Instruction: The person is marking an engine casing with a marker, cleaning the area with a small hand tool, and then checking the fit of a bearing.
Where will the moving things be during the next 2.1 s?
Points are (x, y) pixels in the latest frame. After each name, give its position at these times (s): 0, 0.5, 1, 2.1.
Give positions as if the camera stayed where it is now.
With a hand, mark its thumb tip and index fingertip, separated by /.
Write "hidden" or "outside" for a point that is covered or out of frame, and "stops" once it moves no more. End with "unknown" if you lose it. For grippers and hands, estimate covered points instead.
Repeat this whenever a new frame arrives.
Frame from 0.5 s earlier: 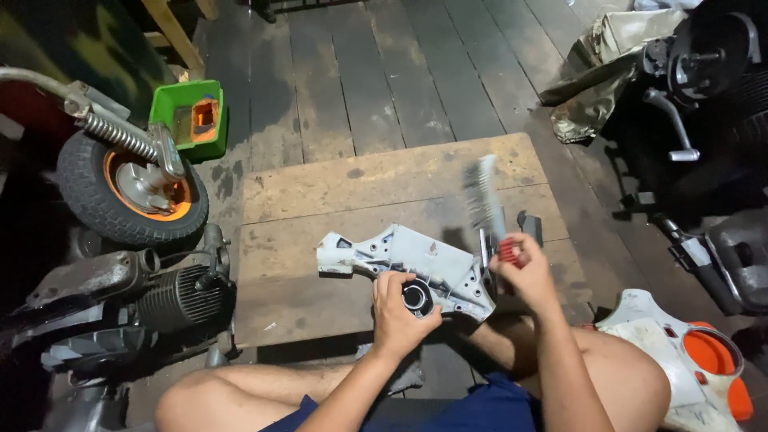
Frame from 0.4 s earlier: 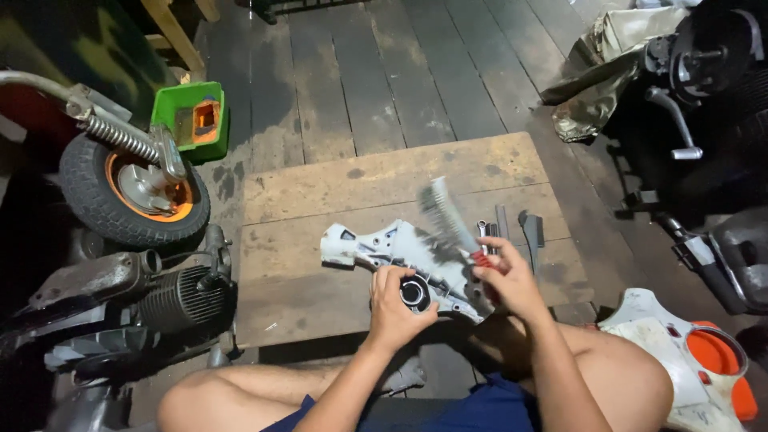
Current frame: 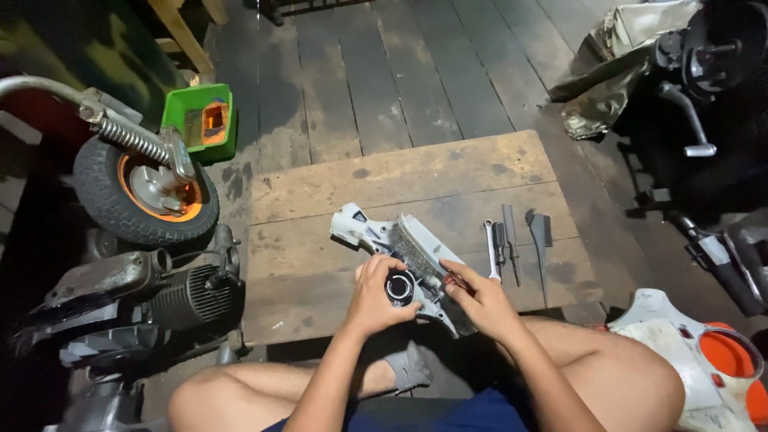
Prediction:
right hand: (451, 291)/(442, 267) (442, 290)/(432, 267) (444, 290)/(432, 266) (445, 276)/(431, 260)

